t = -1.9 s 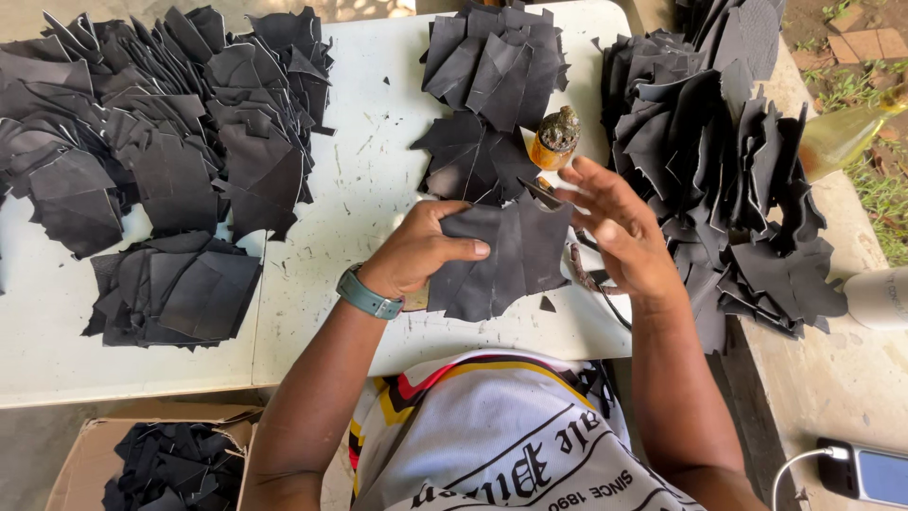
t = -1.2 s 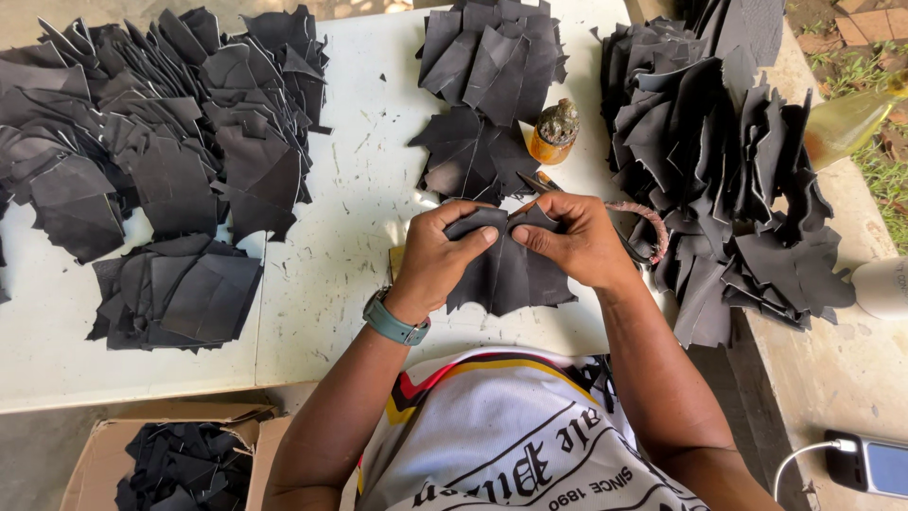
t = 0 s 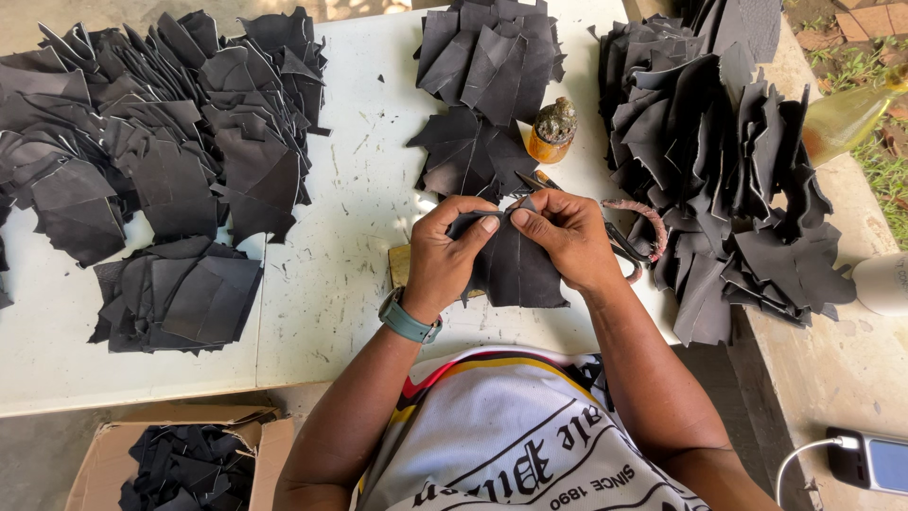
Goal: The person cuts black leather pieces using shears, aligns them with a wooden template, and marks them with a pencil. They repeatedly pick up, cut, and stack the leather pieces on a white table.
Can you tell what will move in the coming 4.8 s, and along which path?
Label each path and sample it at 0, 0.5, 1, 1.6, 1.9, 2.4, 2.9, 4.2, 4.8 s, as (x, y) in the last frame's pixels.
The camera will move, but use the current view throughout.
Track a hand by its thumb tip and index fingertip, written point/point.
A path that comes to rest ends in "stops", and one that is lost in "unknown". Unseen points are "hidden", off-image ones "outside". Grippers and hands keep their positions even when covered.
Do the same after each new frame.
black leather patchwork piece: (514, 261) (513, 268) (491, 257) (494, 245) (490, 241) (491, 242) (489, 239) (492, 246) (485, 235)
left hand: (495, 221)/(494, 213) (490, 226)/(491, 216) (465, 243)/(455, 202) (478, 276)/(469, 234) (474, 283)/(467, 233) stops
right hand: (517, 215)/(517, 218) (508, 217)/(505, 224) (519, 239)/(518, 202) (498, 309)/(488, 268) (493, 301)/(488, 259) (496, 305)/(486, 261) (498, 304)/(486, 262) (493, 322)/(490, 275) (486, 289)/(483, 248)

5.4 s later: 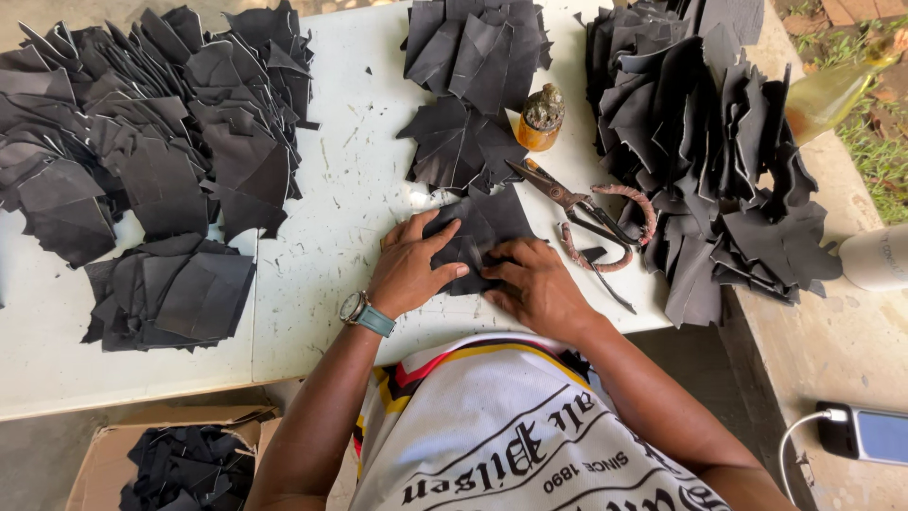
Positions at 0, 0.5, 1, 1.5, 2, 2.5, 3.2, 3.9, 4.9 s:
black leather patchwork piece: (480, 236) (481, 235) (468, 208) (432, 193) (452, 208) (498, 174) (483, 209) (506, 192) (437, 258)
yellowish wooden template: (395, 241) (395, 241) (395, 241) (488, 265) (460, 284) (460, 284) (456, 279) (422, 248) (367, 306)
black pencil with orange end: (563, 192) (563, 192) (563, 192) (563, 192) (563, 192) hidden hidden hidden (540, 164)
left hand: (464, 273)/(455, 226) (460, 254)/(443, 203) (444, 211)/(433, 196) (418, 224)/(410, 203) (423, 216)/(420, 192) (465, 214)/(463, 181) (426, 216)/(419, 203) (409, 241)/(436, 208) (410, 251)/(382, 226)
right hand: (483, 298)/(477, 266) (494, 301)/(497, 282) (502, 288)/(545, 219) (499, 264)/(512, 202) (500, 263)/(509, 187) (503, 223)/(513, 198) (521, 218)/(517, 190) (544, 204)/(542, 174) (555, 174)/(549, 159)

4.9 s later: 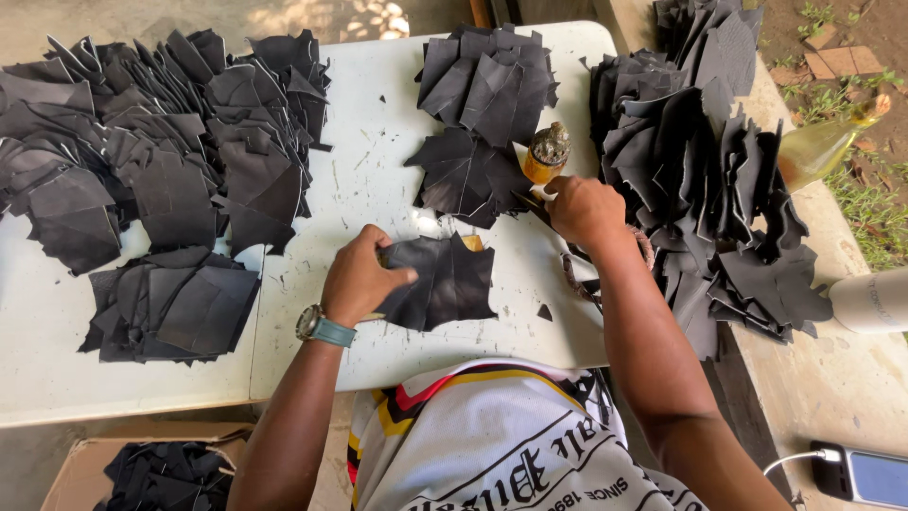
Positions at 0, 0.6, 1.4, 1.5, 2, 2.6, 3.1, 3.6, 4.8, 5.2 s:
black leather patchwork piece: (437, 281) (428, 276) (431, 279) (433, 280) (450, 241) (446, 247) (454, 241) (448, 234) (462, 248) (463, 248)
yellowish wooden template: (471, 244) (471, 244) (471, 244) (471, 244) (471, 244) (471, 244) (371, 278) (361, 251) (373, 258) (381, 265)
black pencil with orange end: (542, 194) (536, 195) (475, 248) (472, 247) (538, 256) (531, 260) (530, 253) (533, 251) (541, 261) (537, 262)
left hand: (411, 273)/(384, 247) (397, 264)/(380, 253) (412, 286)/(393, 263) (412, 284)/(393, 256) (404, 226)/(389, 227) (402, 230)/(392, 237) (384, 232)/(369, 208) (381, 260)/(377, 242) (400, 266)/(391, 250) (403, 260)/(396, 240)
right hand: (555, 205)/(550, 191) (545, 212)/(546, 193) (467, 284)/(485, 247) (464, 284)/(483, 244) (502, 206)/(499, 215) (502, 212)/(489, 210) (503, 213)/(499, 217) (508, 210)/(495, 206) (518, 223)/(515, 229) (509, 224)/(516, 232)

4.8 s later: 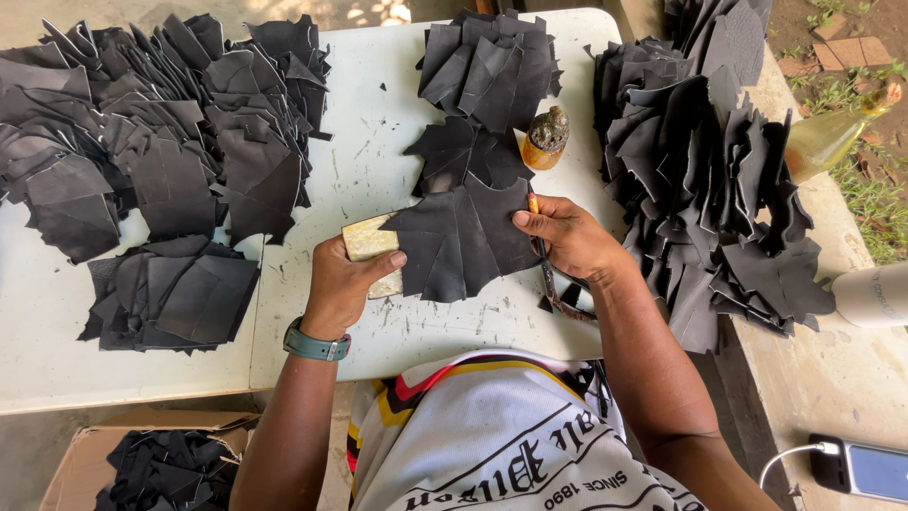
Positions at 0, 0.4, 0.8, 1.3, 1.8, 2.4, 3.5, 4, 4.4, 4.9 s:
black leather patchwork piece: (463, 238) (463, 239) (468, 254) (465, 254) (460, 266) (460, 269) (459, 268) (456, 267) (455, 267) (467, 254)
yellowish wooden template: (373, 248) (381, 255) (396, 272) stops
black pencil with orange end: (542, 253) (538, 253) (559, 244) (563, 198) (502, 211) (475, 231) (473, 228) (479, 223) (472, 228) (614, 195)
left hand: (400, 256)/(391, 240) (403, 251)/(397, 231) (418, 253)/(406, 242) (417, 253)/(376, 216) (423, 290)/(412, 250) (428, 294)/(409, 242) (427, 290)/(408, 243) (427, 287)/(410, 242) (427, 289)/(410, 242) (421, 286)/(403, 238)
right hand: (519, 214)/(516, 220) (511, 216)/(517, 223) (554, 194)/(538, 200) (562, 182)/(574, 174) (472, 219)/(469, 208) (436, 237)/(452, 234) (437, 228)/(454, 225) (437, 231)/(456, 229) (435, 230)/(454, 230) (566, 213)/(575, 190)

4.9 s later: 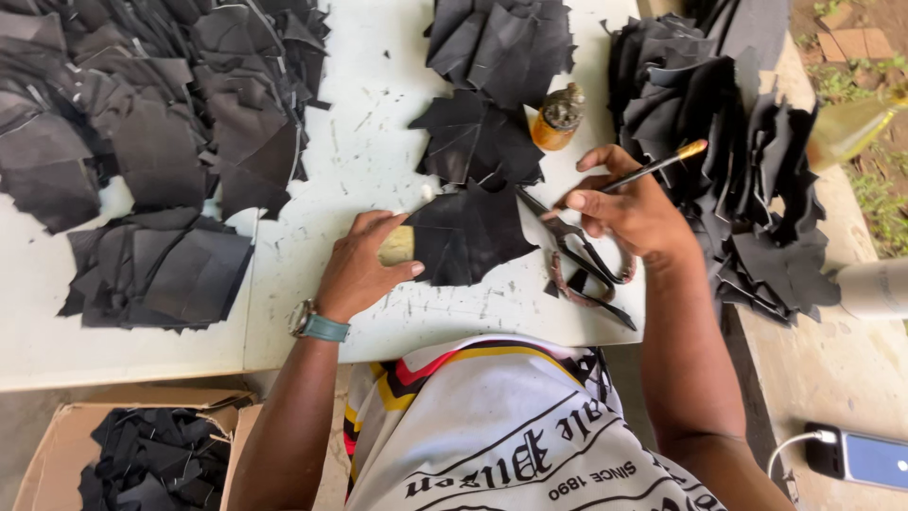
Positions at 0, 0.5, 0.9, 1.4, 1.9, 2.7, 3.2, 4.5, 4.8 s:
black leather patchwork piece: (468, 236) (469, 236) (397, 234) (461, 168) (412, 154) (401, 113) (415, 120) (443, 179) (443, 180)
yellowish wooden template: (399, 246) (402, 238) (452, 257) stops
black pencil with orange end: (624, 179) (564, 247) (499, 311) stops
metal shears with wrapped handles: (566, 238) (566, 238) (566, 238) (566, 238) (567, 239) (523, 223) (504, 222) (516, 216) (512, 213)
left hand: (419, 267)/(402, 216) (418, 242)/(401, 218) (372, 191)/(362, 154) (407, 186)/(416, 158) (389, 180)/(393, 162) (376, 151)/(366, 153) (390, 158)/(387, 164) (422, 206)/(419, 214) (422, 212)/(421, 217)
right hand: (573, 196)/(583, 172) (555, 278)/(566, 252) (499, 241)/(513, 193) (490, 195)/(496, 184) (585, 280)/(599, 243) (499, 237)/(503, 251) (474, 231)/(480, 244) (479, 229)/(479, 236) (480, 234)/(482, 243)

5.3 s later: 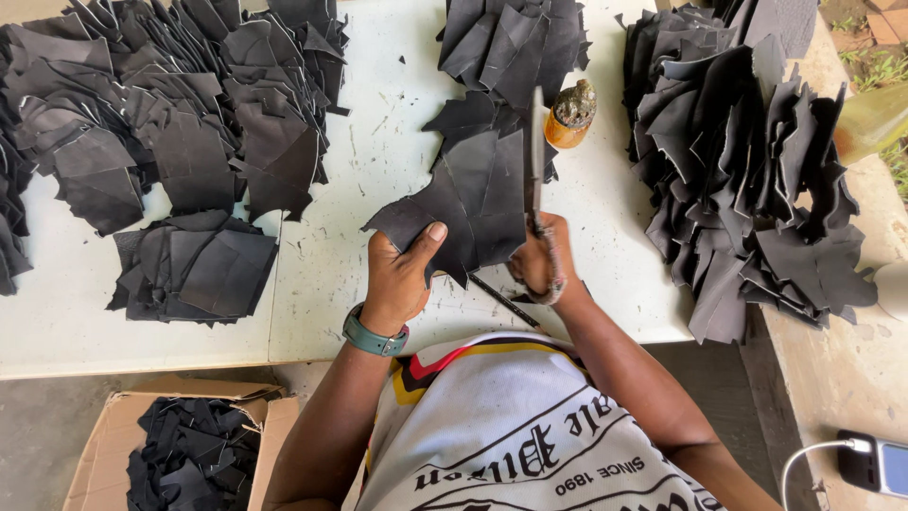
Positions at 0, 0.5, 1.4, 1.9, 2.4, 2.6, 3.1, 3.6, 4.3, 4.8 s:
black leather patchwork piece: (461, 206) (440, 260) (428, 268) (491, 175) (493, 165) (494, 169) (496, 179) (492, 185) (503, 196) (509, 195)
yellowish wooden template: (451, 249) (451, 249) (476, 214) (377, 119) (404, 132) (414, 136) (401, 180) (401, 186) (408, 194) (408, 198)
metal shears with wrapped handles: (536, 206) (603, 238) (566, 266) stops
left hand: (441, 228)/(440, 238) (421, 272)/(389, 229) (416, 238)/(425, 238) (441, 184)/(425, 166) (446, 168)/(428, 131) (447, 171)/(429, 135) (425, 195)/(423, 165) (430, 212)/(414, 173) (435, 218)/(416, 182) (441, 213)/(419, 181)
right hand: (512, 227)/(509, 233) (615, 272)/(626, 244) (505, 211)/(505, 176) (567, 127)/(537, 115) (577, 133)/(537, 128) (556, 155)/(531, 134) (557, 148)/(532, 138) (553, 164)/(565, 158) (559, 161)/(569, 161) (564, 159)/(575, 160)

